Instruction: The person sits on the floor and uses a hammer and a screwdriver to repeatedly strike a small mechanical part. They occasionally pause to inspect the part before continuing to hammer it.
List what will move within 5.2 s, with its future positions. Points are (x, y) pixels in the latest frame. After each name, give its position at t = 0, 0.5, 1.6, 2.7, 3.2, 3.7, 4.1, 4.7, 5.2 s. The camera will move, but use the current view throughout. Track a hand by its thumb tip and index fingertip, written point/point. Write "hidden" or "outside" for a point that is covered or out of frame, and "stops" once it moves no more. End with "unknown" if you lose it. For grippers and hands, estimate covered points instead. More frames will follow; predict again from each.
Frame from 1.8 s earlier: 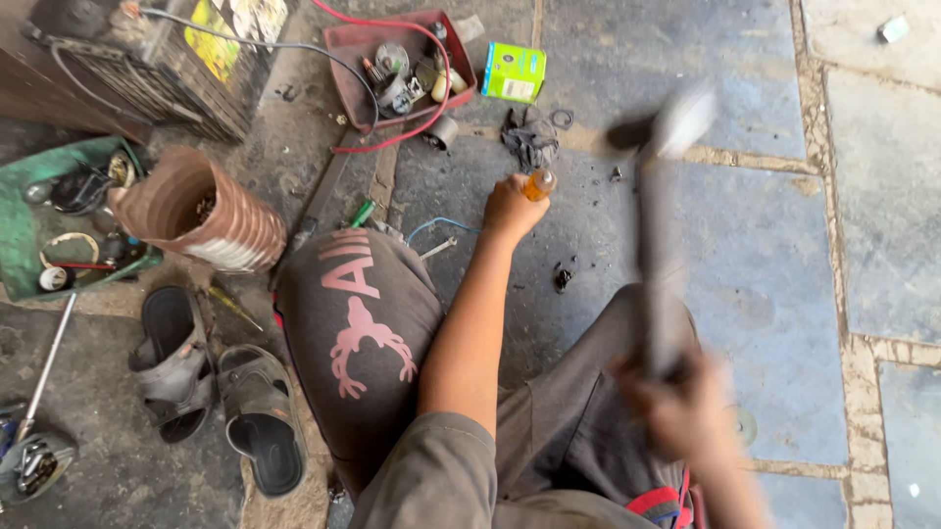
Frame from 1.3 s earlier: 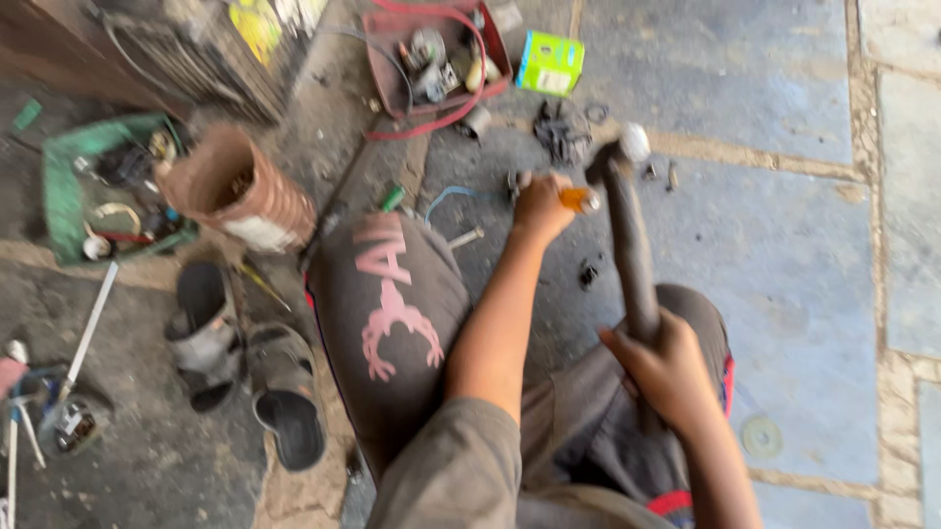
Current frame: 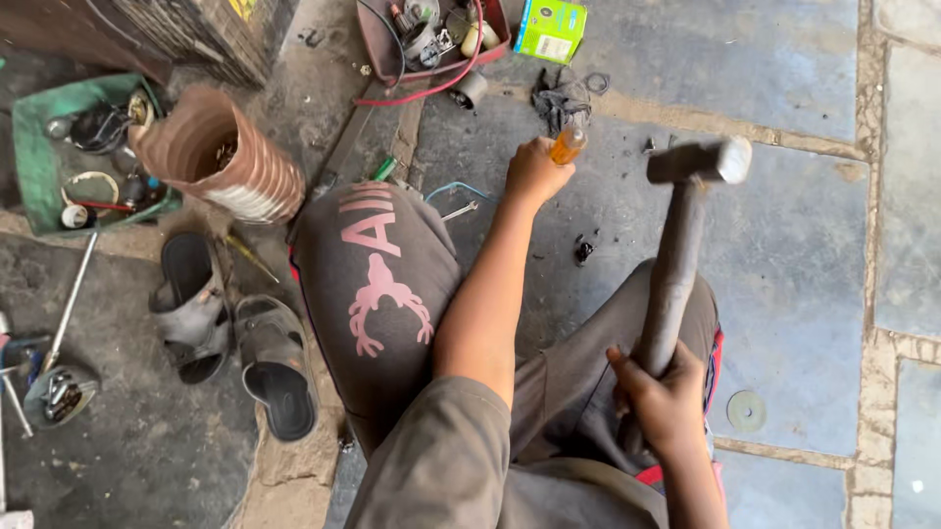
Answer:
wooden-handled hammer: (672, 279) (641, 317) (607, 307) (631, 257) (693, 242) (623, 264) (646, 308) (636, 310) (629, 310)
orange-handled screwdriver: (559, 154) (547, 153) (534, 159) (553, 167) (545, 162) (514, 163) (540, 146) (509, 132) (505, 139)
left hand: (570, 161)/(561, 158) (558, 164)/(547, 165) (551, 159)/(537, 163) (562, 167)/(557, 164) (555, 166)/(547, 169) (542, 158)/(534, 177) (572, 130)/(548, 148) (530, 140)/(511, 139) (524, 147)/(505, 146)
right hand: (617, 358)/(635, 370) (602, 379)/(612, 378) (572, 377)/(587, 359) (584, 347)/(606, 349) (626, 341)/(649, 341) (580, 315)/(594, 325) (608, 353)/(621, 364) (605, 352)/(616, 362) (598, 350)/(609, 356)

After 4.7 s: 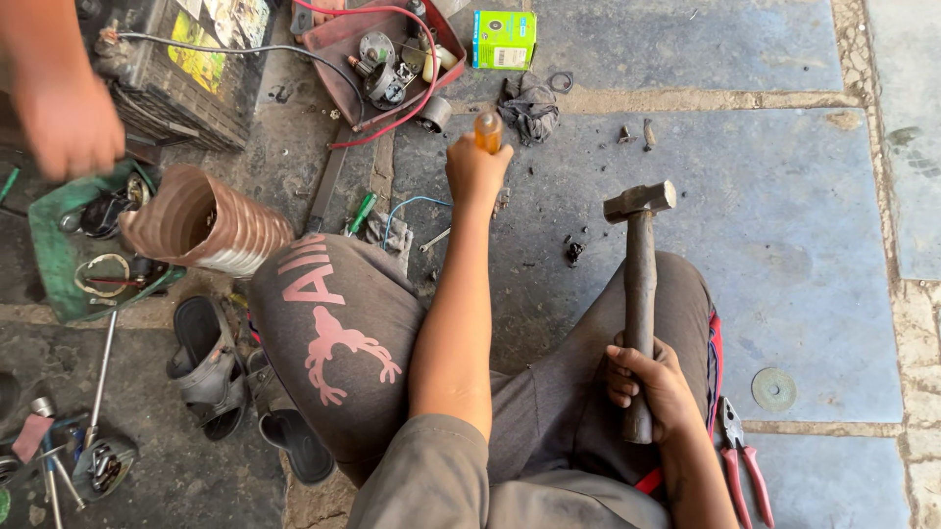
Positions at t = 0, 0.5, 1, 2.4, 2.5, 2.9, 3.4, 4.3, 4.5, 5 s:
wooden-handled hammer: (640, 301) (632, 302) (631, 303) (654, 304) (642, 306) (641, 300) (613, 201) (662, 221) (626, 221) (583, 265)
orange-handled screwdriver: (487, 144) (485, 152) (484, 152) (502, 172) (496, 153) (497, 104) (513, 51) (508, 135) (506, 137) (460, 147)
left hand: (509, 149)/(490, 150) (504, 156)/(486, 158) (503, 156)/(486, 161) (522, 173)/(506, 177) (519, 154)/(496, 161) (529, 107)/(498, 108) (552, 56)/(526, 50) (535, 139)/(517, 133) (531, 139)/(508, 132) (481, 145)/(464, 148)
right hand: (614, 349)/(628, 357) (607, 348)/(619, 352) (608, 349)/(619, 354) (615, 373)/(626, 369) (608, 368)/(617, 368) (607, 350)/(618, 350) (574, 246)/(584, 252) (633, 233)/(643, 241) (616, 235)/(618, 238) (568, 274)/(574, 278)

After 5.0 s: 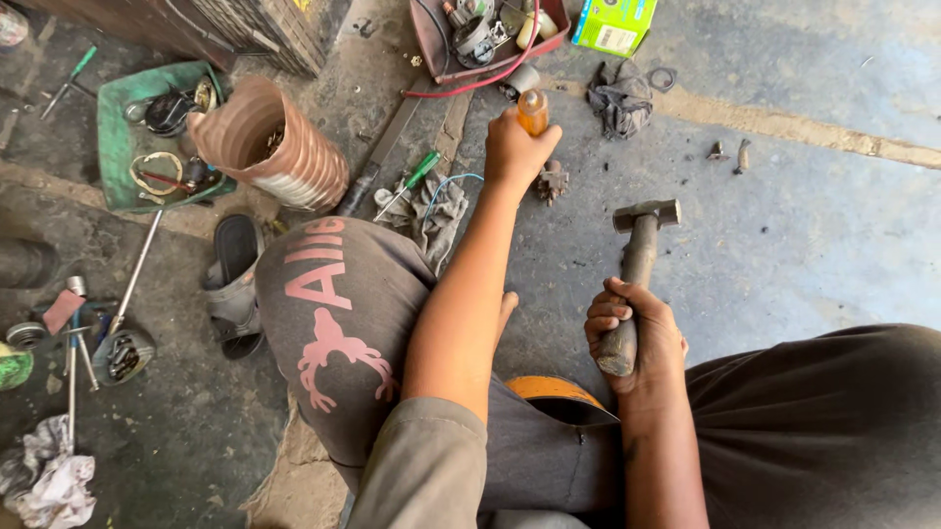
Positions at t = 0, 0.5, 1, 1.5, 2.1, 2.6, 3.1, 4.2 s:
wooden-handled hammer: (635, 276) (617, 278) (620, 281) (619, 280) (615, 283) (610, 285) (686, 232) (697, 200)
orange-handled screwdriver: (532, 123) (538, 136) (563, 136) (560, 130) (549, 130) (552, 131) (559, 137) (554, 128)
left hand: (555, 127)/(536, 126) (564, 142)/(547, 138) (581, 145)/(566, 135) (577, 143)/(558, 134) (566, 140)/(550, 136) (569, 141)/(554, 132) (577, 143)/(561, 118) (572, 131)/(559, 131)
right hand: (617, 282)/(622, 287) (601, 285)/(604, 296) (601, 292)/(603, 303) (598, 292)/(601, 302) (594, 298)/(594, 300) (589, 298)/(589, 302) (616, 313)/(627, 308) (633, 261)/(656, 263)

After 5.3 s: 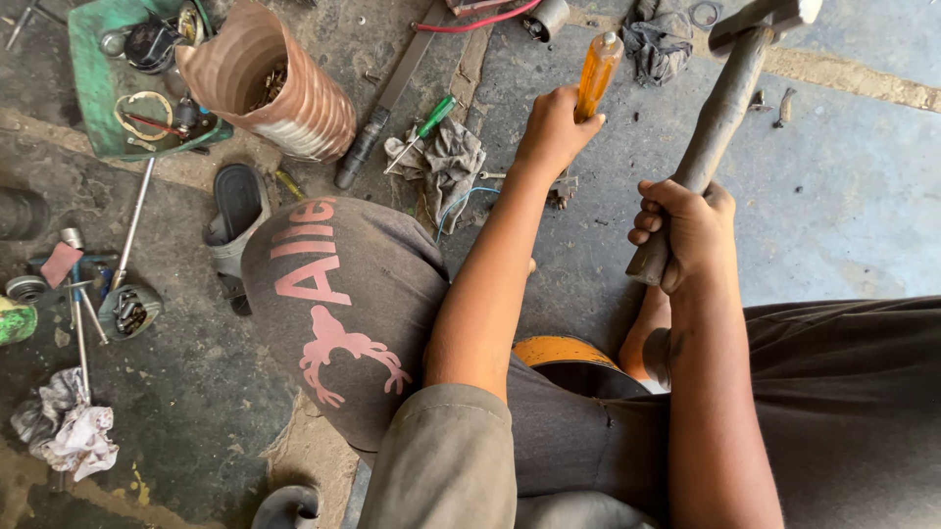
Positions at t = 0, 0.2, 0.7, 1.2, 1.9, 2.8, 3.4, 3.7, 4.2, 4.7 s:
wooden-handled hammer: (709, 140) (708, 140) (699, 141) (685, 144) (686, 141) (678, 143) (680, 150) (681, 152) (696, 161) (714, 213)
orange-handled screwdriver: (587, 109) (594, 106) (586, 108) (571, 112) (565, 115) (561, 113) (571, 93) (544, 119) (582, 126) (572, 167)
small metal part with blue wire: (562, 188) (562, 188) (562, 188) (562, 188) (562, 188) (562, 188) (562, 188) (561, 167) (579, 183) (578, 181)
left hand: (600, 117)/(585, 108) (609, 116)/(593, 106) (600, 114)/(586, 104) (585, 119)/(574, 111) (580, 123)/(567, 120) (578, 118)/(565, 117) (589, 98)/(576, 85) (560, 120)/(553, 109) (585, 140)/(572, 127) (572, 186)/(568, 162)
right hand: (650, 183)/(661, 188) (650, 188)/(657, 191) (646, 191)/(660, 194) (631, 193)/(643, 192) (632, 186)/(645, 188) (624, 189)/(640, 189) (627, 194)/(643, 194) (630, 197)/(642, 199) (653, 190)/(655, 194) (678, 234)/(685, 243)

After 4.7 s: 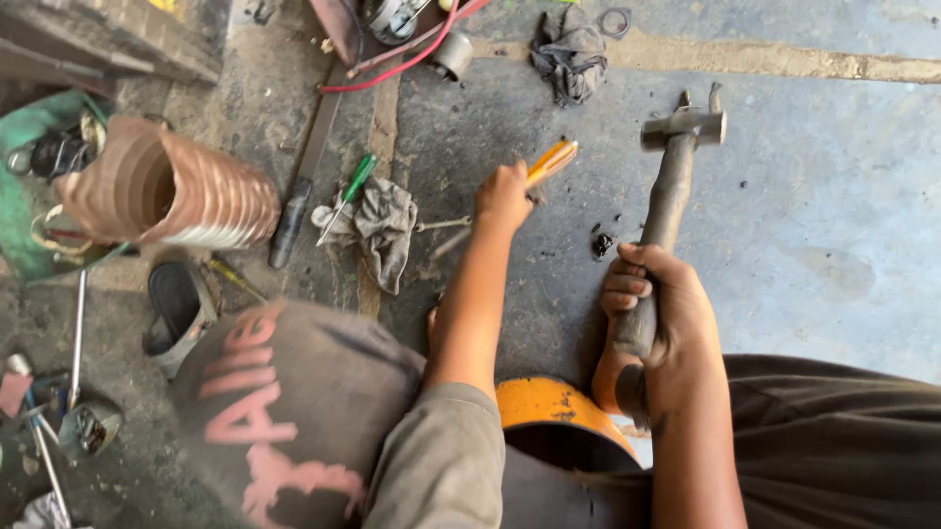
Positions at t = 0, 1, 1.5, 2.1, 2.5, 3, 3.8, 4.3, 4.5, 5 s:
wooden-handled hammer: (662, 223) (589, 210) (606, 211) (599, 207) (596, 208) (596, 213) (593, 219) (615, 222) (620, 238) (611, 223)
orange-handled screwdriver: (526, 179) (520, 67) (527, 83) (511, 60) (511, 69) (525, 75) (545, 86) (555, 91) (556, 90) (553, 78)
small metal part with blue wire: (531, 198) (536, 164) stops
left hand: (530, 198)/(522, 175) (547, 73)/(524, 59) (550, 80)/(529, 60) (538, 56)/(500, 36) (537, 66)/(501, 43) (553, 80)/(518, 45) (566, 89)/(553, 71) (575, 100)/(564, 86) (574, 96)/(563, 80) (568, 88)/(557, 79)
right hand: (630, 250)/(639, 258) (581, 206)/(579, 214) (606, 203)/(593, 218) (597, 203)/(589, 212) (593, 205)/(588, 211) (593, 210)/(590, 217) (592, 221)/(588, 224) (626, 226)/(604, 228) (617, 241)/(602, 250) (583, 233)/(598, 248)

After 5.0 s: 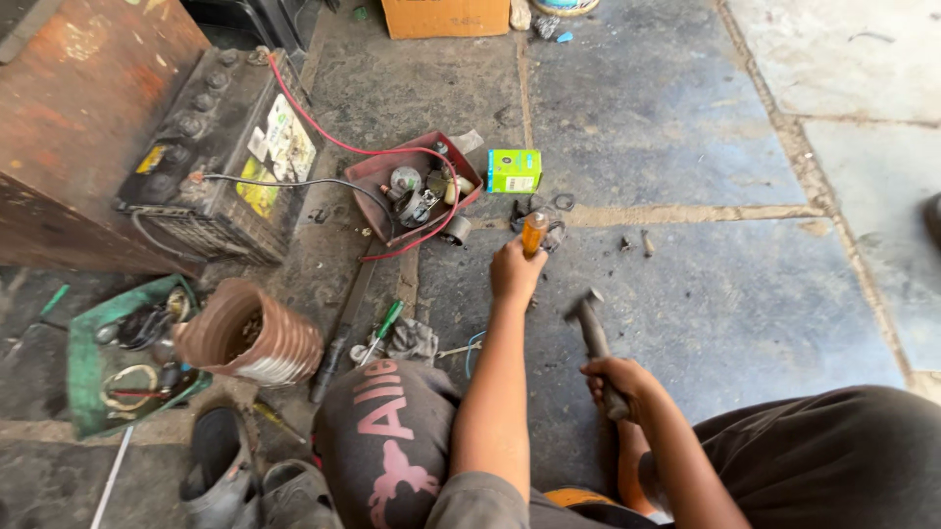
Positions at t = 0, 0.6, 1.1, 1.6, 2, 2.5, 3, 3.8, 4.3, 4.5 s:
wooden-handled hammer: (600, 350) (627, 265) (660, 283) (611, 327) (614, 305) (614, 288) (667, 309) (567, 367) (599, 384) (601, 366)
orange-handled screwdriver: (529, 245) (525, 249) (518, 259) (536, 245) (538, 239) (554, 243) (508, 261) (442, 264) (512, 326) (517, 264)
small metal part with blue wire: (532, 301) (532, 301) (532, 301) (532, 301) (532, 301) (532, 301) (532, 301) (513, 297) (503, 295) (518, 288)
left hand: (542, 250)/(533, 246) (537, 251)/(524, 247) (535, 256)/(521, 258) (549, 249)/(539, 238) (549, 245)/(539, 236) (569, 247)/(559, 234) (522, 263)/(510, 264) (461, 269)/(439, 274) (518, 333)/(512, 315) (522, 272)/(510, 247)
right hand: (578, 362)/(594, 374) (605, 349)/(621, 352) (634, 343)/(650, 348) (594, 380)/(608, 375) (603, 363)/(617, 358) (614, 358)/(632, 364) (626, 357)/(641, 369) (543, 415)/(556, 428) (575, 421)/(585, 427) (579, 390)/(591, 401)

